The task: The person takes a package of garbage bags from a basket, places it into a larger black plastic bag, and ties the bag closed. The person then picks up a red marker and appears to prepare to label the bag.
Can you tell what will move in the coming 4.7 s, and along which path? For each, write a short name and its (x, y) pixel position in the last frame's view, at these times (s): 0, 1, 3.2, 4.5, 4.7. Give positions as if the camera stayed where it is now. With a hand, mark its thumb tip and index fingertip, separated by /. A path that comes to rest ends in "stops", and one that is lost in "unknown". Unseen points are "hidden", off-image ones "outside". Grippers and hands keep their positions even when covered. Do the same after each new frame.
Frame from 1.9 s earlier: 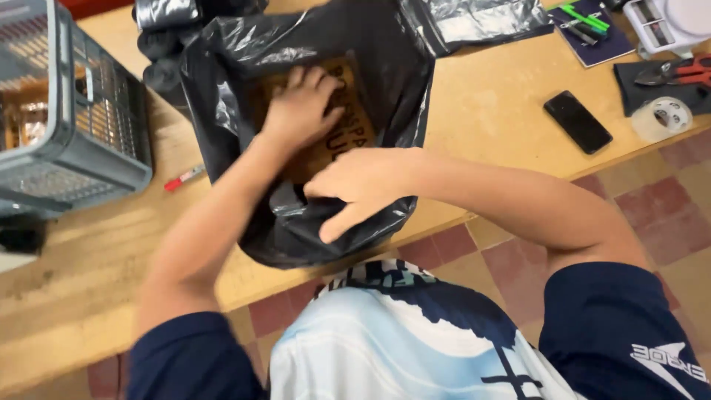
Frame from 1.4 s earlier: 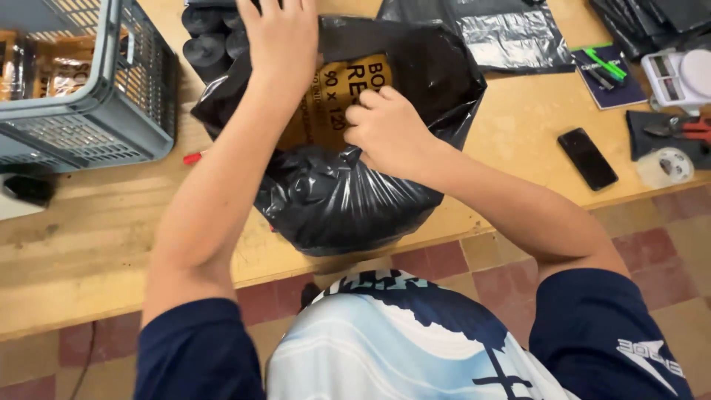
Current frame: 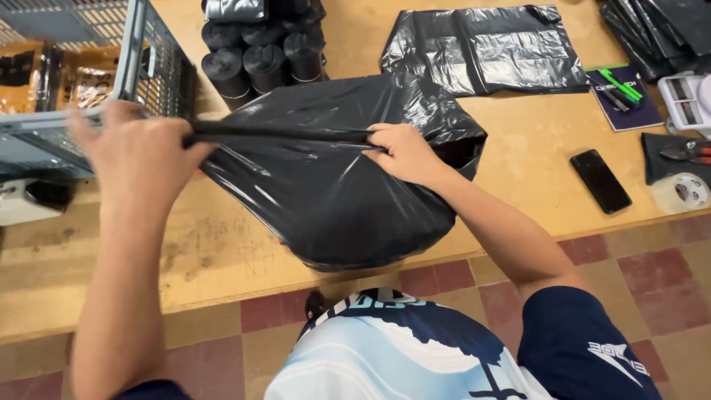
large black plastic bag: (347, 172) (361, 165) stops
red-handled screwdriver: hidden hidden hidden (553, 103) (472, 144)
left hand: (216, 147)/(187, 141) (355, 166)/(356, 152) (341, 152)/(354, 138) (345, 153)/(341, 144) (344, 153)/(338, 144)
right hand: (364, 150)/(380, 157) (357, 155)/(361, 144) unknown

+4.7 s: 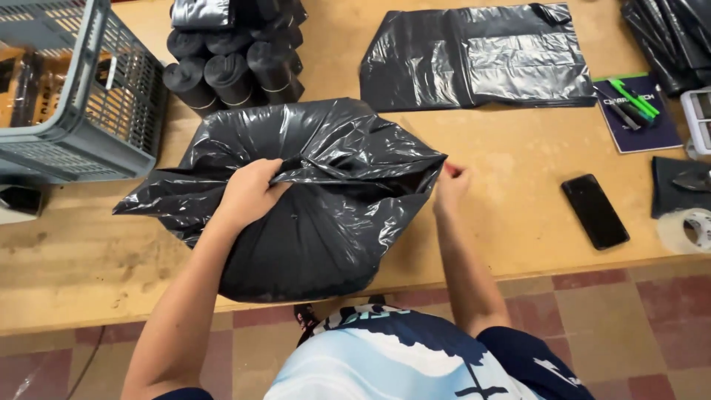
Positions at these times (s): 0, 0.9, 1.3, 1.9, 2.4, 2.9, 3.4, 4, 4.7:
large black plastic bag: (302, 198) (310, 204) (294, 202) (304, 204) (301, 202) (297, 199) (293, 207) stops
left hand: (288, 184)/(282, 174) (293, 185)/(269, 187) (292, 190)/(284, 184) (279, 198)/(275, 195) (268, 178)/(266, 191) (268, 189)/(267, 188) (243, 193)/(250, 187) (269, 229)/(264, 195) (276, 206)/(267, 194)
right hand: (437, 158)/(450, 164) (564, 137)/(562, 119) (415, 183)/(439, 169) (312, 181)/(314, 179) (313, 185)/(316, 181) (301, 187)/(317, 189) (310, 175)/(314, 185) (308, 178)/(327, 191) (319, 180)/(333, 191)

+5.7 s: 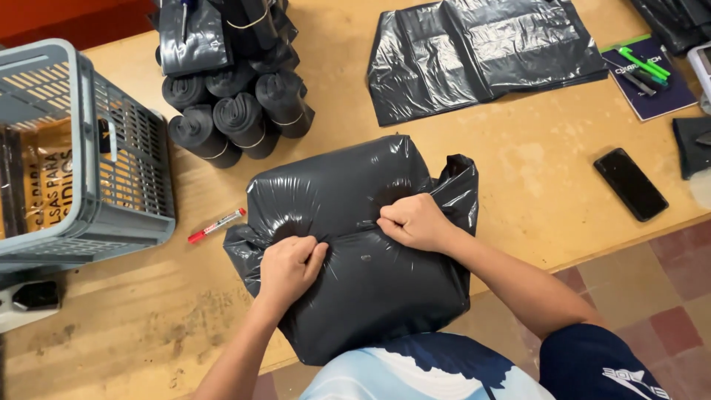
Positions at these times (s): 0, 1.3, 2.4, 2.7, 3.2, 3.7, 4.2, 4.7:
large black plastic bag: (355, 247) (356, 251) (356, 258) (369, 270) (357, 286) (339, 300) (340, 300) (341, 287)
left hand: (325, 246)/(307, 264) (308, 255)/(264, 248) (315, 258)/(279, 270) (333, 304)/(312, 319) (414, 334)/(406, 336) (409, 293)/(395, 283) (332, 296)/(320, 291) (351, 251)/(340, 241)
right hand: (379, 217)/(403, 229) (388, 226)/(426, 176) (414, 214)/(408, 222) (402, 193)/(394, 200) (314, 223)/(325, 243) (291, 274)/(307, 281) (340, 271)/(351, 273) (351, 283)/(363, 285)

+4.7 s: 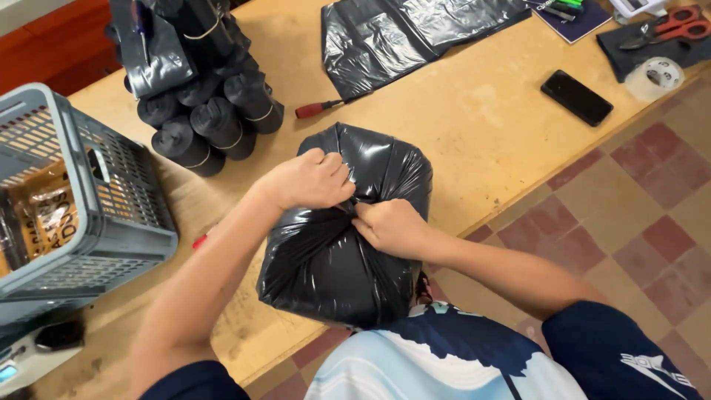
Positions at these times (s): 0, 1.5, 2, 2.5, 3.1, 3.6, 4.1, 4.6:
large black plastic bag: (347, 226) (354, 229) (354, 230) (364, 229) (342, 231) (341, 239) (348, 242) (350, 242)
left hand: (346, 186)/(335, 183) (338, 232)/(341, 226) (348, 232)/(343, 228) (325, 220)/(314, 220) (295, 275)/(292, 266) (345, 263)/(314, 236) (352, 249)/(347, 242) (283, 233)/(271, 245)
right hand: (354, 222)/(366, 223) (356, 230)/(356, 218) (352, 229)/(345, 233) (348, 233)/(363, 239) (335, 225)/(353, 232) (346, 216)/(337, 225) (353, 230)/(357, 225) (394, 196)/(397, 179)

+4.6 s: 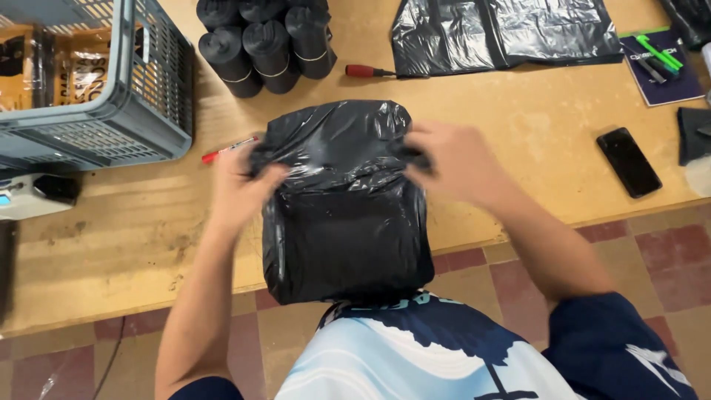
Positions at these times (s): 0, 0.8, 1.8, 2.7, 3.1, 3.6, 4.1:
left hand: (286, 167)/(271, 174) (322, 199)/(315, 187) (326, 188)/(325, 182) (320, 203)/(319, 182) (321, 191)/(313, 185) (296, 185)/(296, 189) (307, 191)/(289, 198)
right hand: (407, 176)/(417, 161) (378, 184)/(382, 170) (361, 183)/(360, 183) (346, 172)/(355, 181) (372, 185)/(377, 181) (371, 170)/(381, 175) (374, 175)/(391, 180)

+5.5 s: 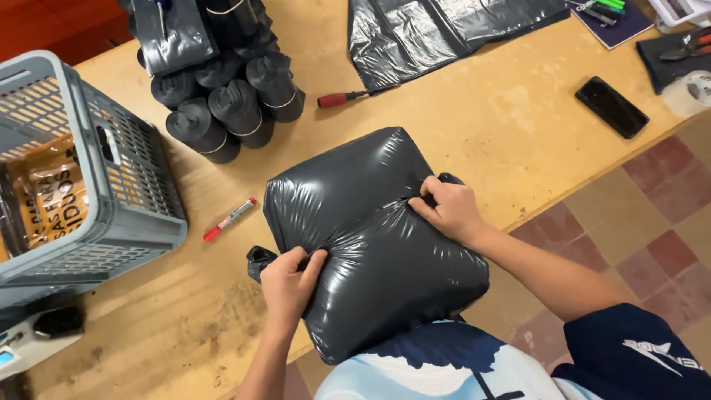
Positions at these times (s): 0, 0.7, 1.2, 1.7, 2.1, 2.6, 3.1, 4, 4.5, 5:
large black plastic bag: (372, 242) (380, 247) (385, 246) (395, 222) (408, 212) (423, 211) stops
left hand: (323, 251)/(307, 271) (329, 256)/(298, 270) (333, 278)/(309, 302) (431, 263)/(418, 289) (511, 215)/(506, 251) (427, 220)/(428, 217) (425, 151)/(412, 160) (415, 195)/(417, 197) (418, 224)/(399, 212) (405, 210)/(400, 212)
right hand: (410, 197)/(428, 194) (431, 214)/(473, 257) (428, 181)/(415, 191) (340, 151)/(335, 161) (345, 190)/(355, 211) (398, 188)/(412, 194) (423, 209)/(433, 208) (425, 207)/(432, 211) (424, 209)/(431, 207) (431, 202)/(424, 203)

